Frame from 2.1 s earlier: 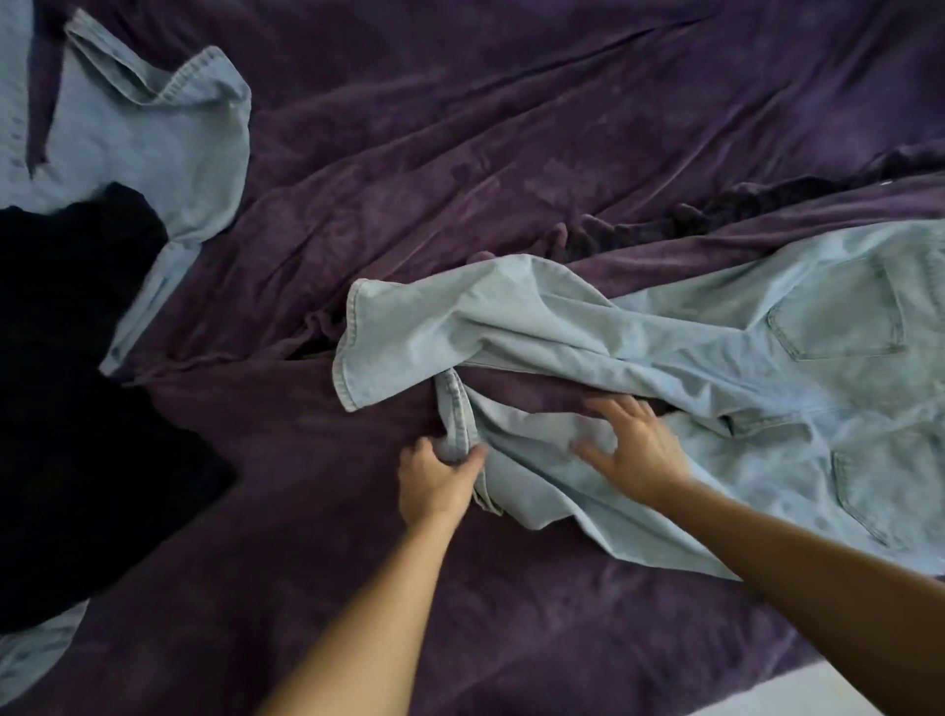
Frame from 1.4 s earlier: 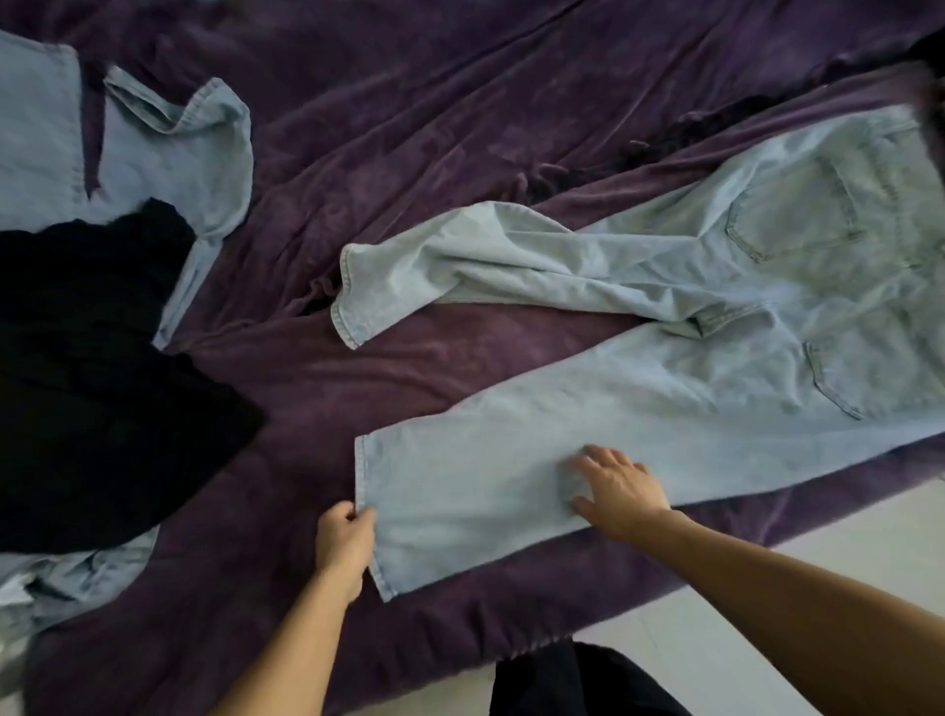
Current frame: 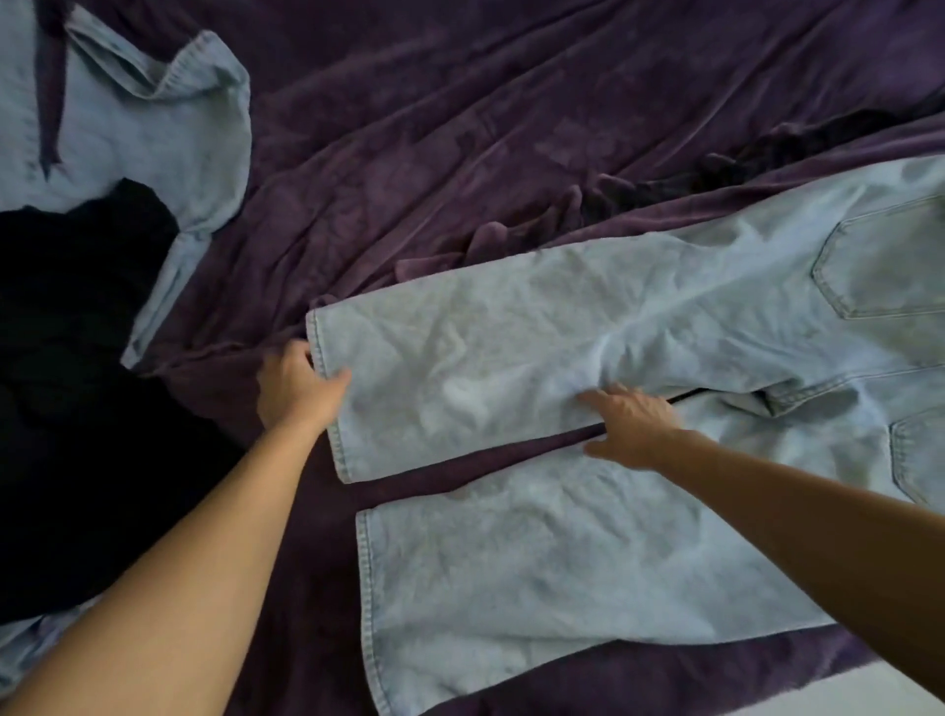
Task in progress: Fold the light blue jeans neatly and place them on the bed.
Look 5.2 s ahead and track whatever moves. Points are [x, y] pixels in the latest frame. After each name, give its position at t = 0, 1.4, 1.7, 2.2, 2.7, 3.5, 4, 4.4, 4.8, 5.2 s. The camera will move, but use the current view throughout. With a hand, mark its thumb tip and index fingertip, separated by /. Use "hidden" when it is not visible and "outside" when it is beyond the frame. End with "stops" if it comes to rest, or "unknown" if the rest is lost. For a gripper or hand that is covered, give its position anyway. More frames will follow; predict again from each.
light blue jeans: [679, 376] [716, 411] [748, 416] [833, 329] [736, 315] [740, 322] [658, 324] [598, 348] [590, 333] [603, 333]
left hand: [348, 378]/[319, 363] [906, 612]/[880, 538] [896, 590]/[891, 541] [879, 349]/[863, 356] [727, 211]/[718, 218] [549, 421]/[516, 403] [452, 560]/[456, 524] [270, 332]/[278, 341] [358, 393]/[335, 394] [342, 390]/[334, 396]
right hand: [582, 445]/[581, 397] outside outside outside outside [781, 289]/[761, 284] [504, 338]/[521, 345] [494, 216]/[478, 242] [424, 375]/[431, 318] [463, 346]/[487, 300]

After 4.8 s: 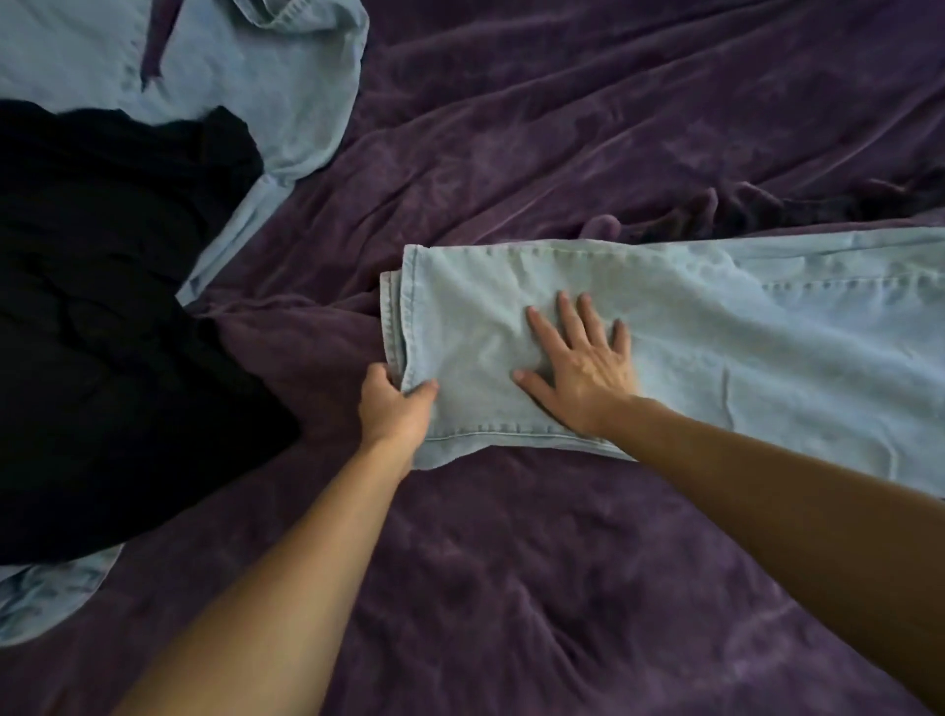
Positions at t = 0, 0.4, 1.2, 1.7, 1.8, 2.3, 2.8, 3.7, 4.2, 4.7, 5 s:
light blue jeans: [723, 354] [732, 358] outside outside outside outside outside outside [832, 358] [782, 370] [858, 388]
left hand: [434, 376]/[406, 372] [416, 369]/[405, 375] outside [870, 339]/[849, 318] [806, 369]/[785, 331] [762, 424]/[708, 376] [830, 310]/[804, 258] [818, 294]/[846, 298] [637, 316]/[618, 309] [747, 273]/[704, 233] [810, 283]/[757, 258]
right hand: [514, 369]/[530, 307] [560, 345]/[593, 299] outside outside outside [837, 314]/[829, 263] outside outside [799, 335]/[771, 316] [897, 269]/outside outside

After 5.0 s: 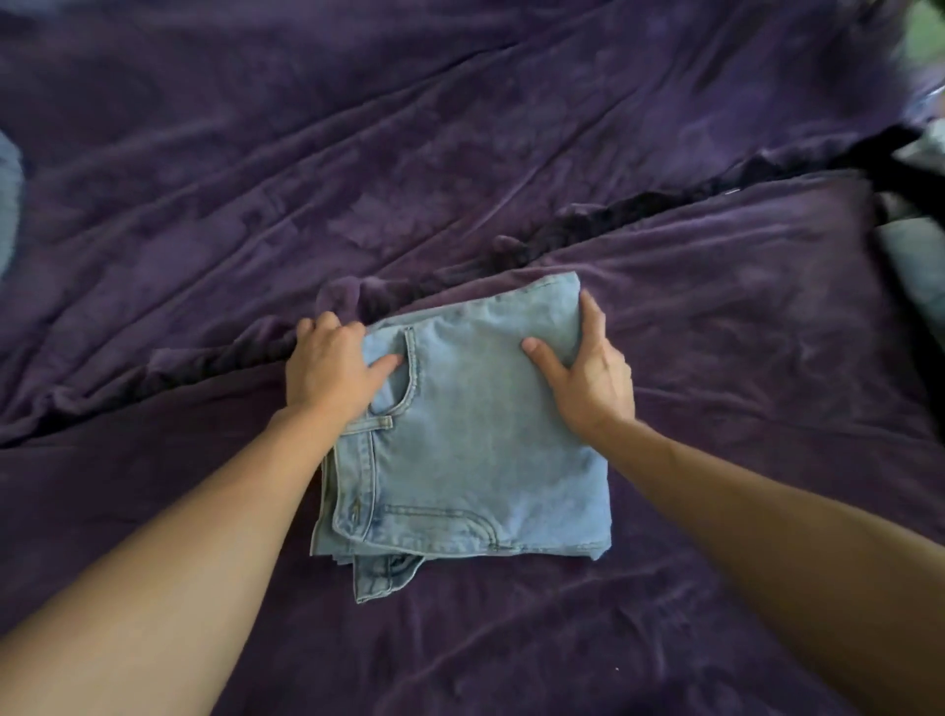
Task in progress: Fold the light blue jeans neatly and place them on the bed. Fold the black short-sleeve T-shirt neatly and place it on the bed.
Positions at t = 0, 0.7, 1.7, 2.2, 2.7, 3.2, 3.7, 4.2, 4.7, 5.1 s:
light blue jeans: [472, 435] outside outside outside stops
left hand: [397, 354]/[357, 338] outside outside outside outside outside unknown
right hand: [528, 338]/[585, 291] outside outside outside outside outside unknown

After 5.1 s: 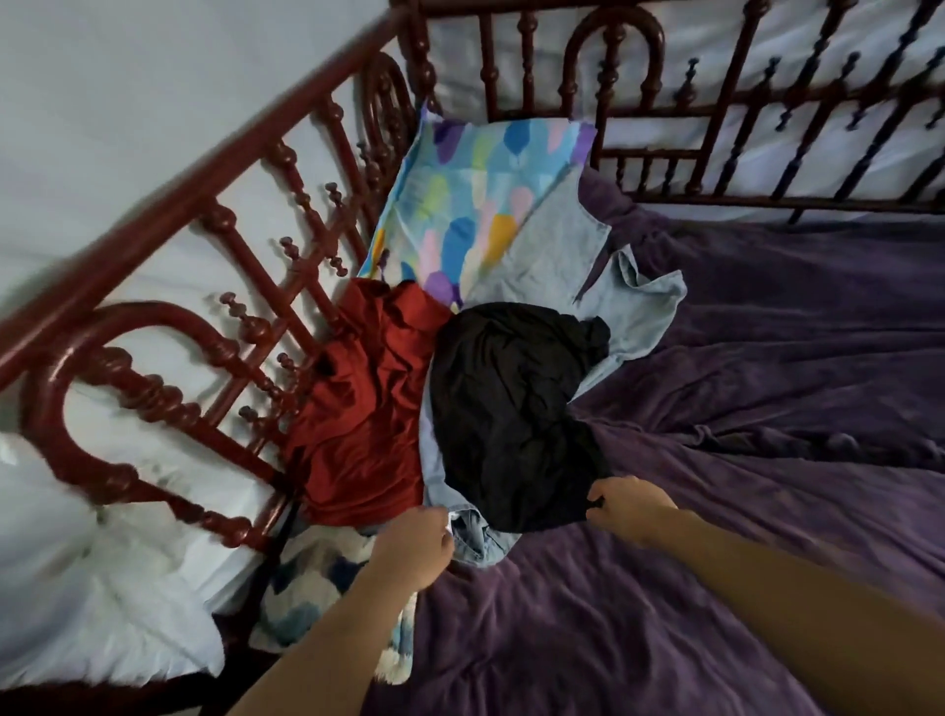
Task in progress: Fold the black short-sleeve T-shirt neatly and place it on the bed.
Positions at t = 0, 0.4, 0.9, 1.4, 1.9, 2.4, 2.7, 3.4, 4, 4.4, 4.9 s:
black short-sleeve T-shirt: [512, 413] [512, 413] [510, 394] [592, 473] [751, 426] [858, 647] outside outside outside hidden hidden
left hand: [450, 528]/[442, 530] [480, 501]/[489, 467] [479, 469]/[482, 471] [583, 464]/[549, 441] [610, 398]/[653, 404] outside [603, 547]/[606, 575] unknown
right hand: [587, 509]/[589, 497] [574, 501]/[582, 480] [570, 538]/[568, 540] [658, 456]/[641, 456] outside outside unknown

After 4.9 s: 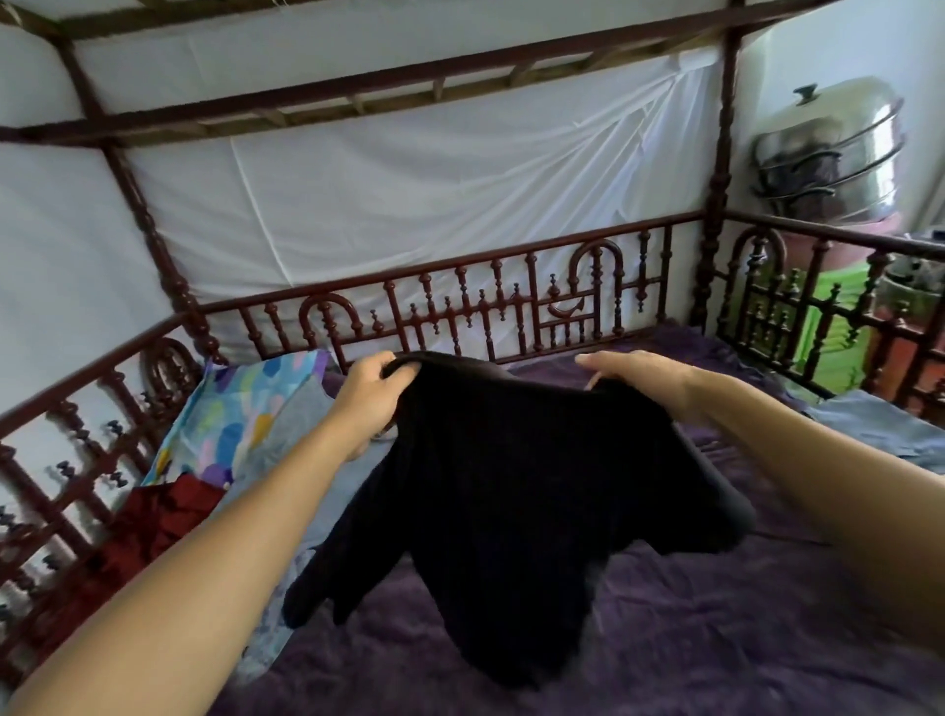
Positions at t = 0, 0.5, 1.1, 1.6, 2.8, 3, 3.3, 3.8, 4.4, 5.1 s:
black short-sleeve T-shirt: [509, 495] [399, 592] [413, 652] [450, 530] [523, 534] [527, 550] [527, 564] [535, 538] [567, 624] [574, 600]
left hand: [414, 358]/[420, 370] [360, 419]/[322, 404] [231, 470]/[228, 435] [276, 383]/[293, 383] [435, 472]/[434, 467] [459, 498]/[440, 488] [471, 641]/[440, 653] [472, 603]/[468, 604] outside [500, 558]/[488, 556]
right hand: [575, 372]/[583, 405] [513, 439]/[526, 449] [533, 364]/[514, 371] [636, 356]/[631, 370] [581, 436]/[575, 438] [571, 457]/[574, 444] [615, 579]/[637, 587] [652, 536]/[653, 546] outside [635, 535]/[642, 536]

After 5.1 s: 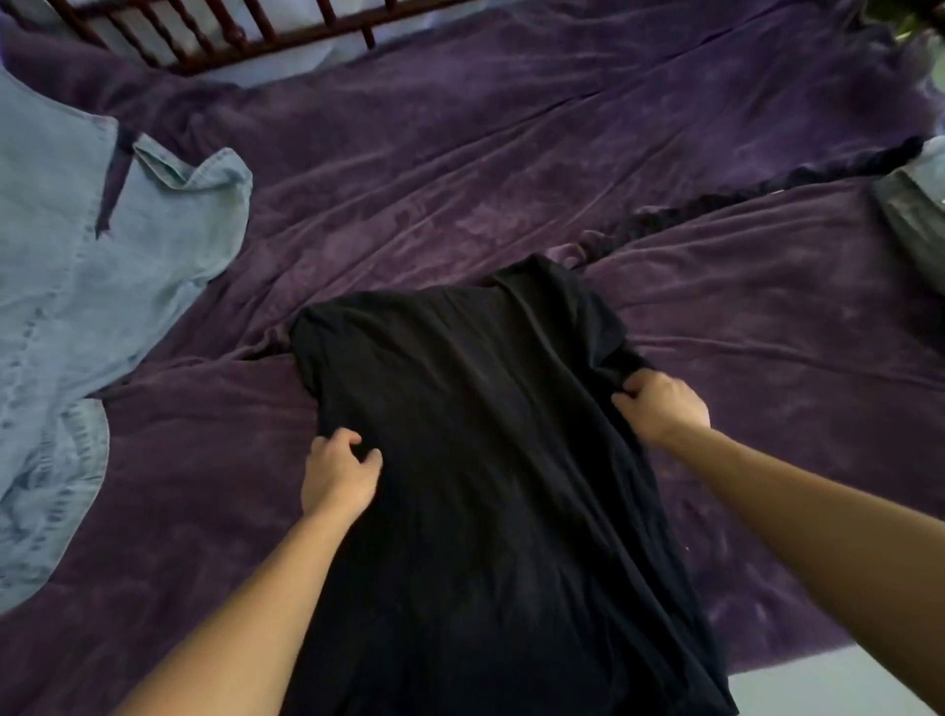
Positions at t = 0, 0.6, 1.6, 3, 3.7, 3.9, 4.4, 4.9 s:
black short-sleeve T-shirt: [495, 509] [513, 429] [437, 442] [547, 477] [526, 421] [527, 414] [552, 432] [555, 454]
left hand: [373, 445]/[355, 436] [361, 328]/[343, 324] [241, 380]/[238, 392] [559, 697]/[522, 645] [440, 465]/[422, 459] [439, 471]/[425, 464] [545, 558]/[511, 529] outside/[521, 653]
right hand: [615, 395]/[626, 391] [636, 282]/[650, 274] [329, 310]/[333, 298] [564, 347]/[560, 350] [395, 254]/[422, 257] [426, 239]/[439, 243] [509, 301]/[526, 281] [518, 293]/[531, 295]

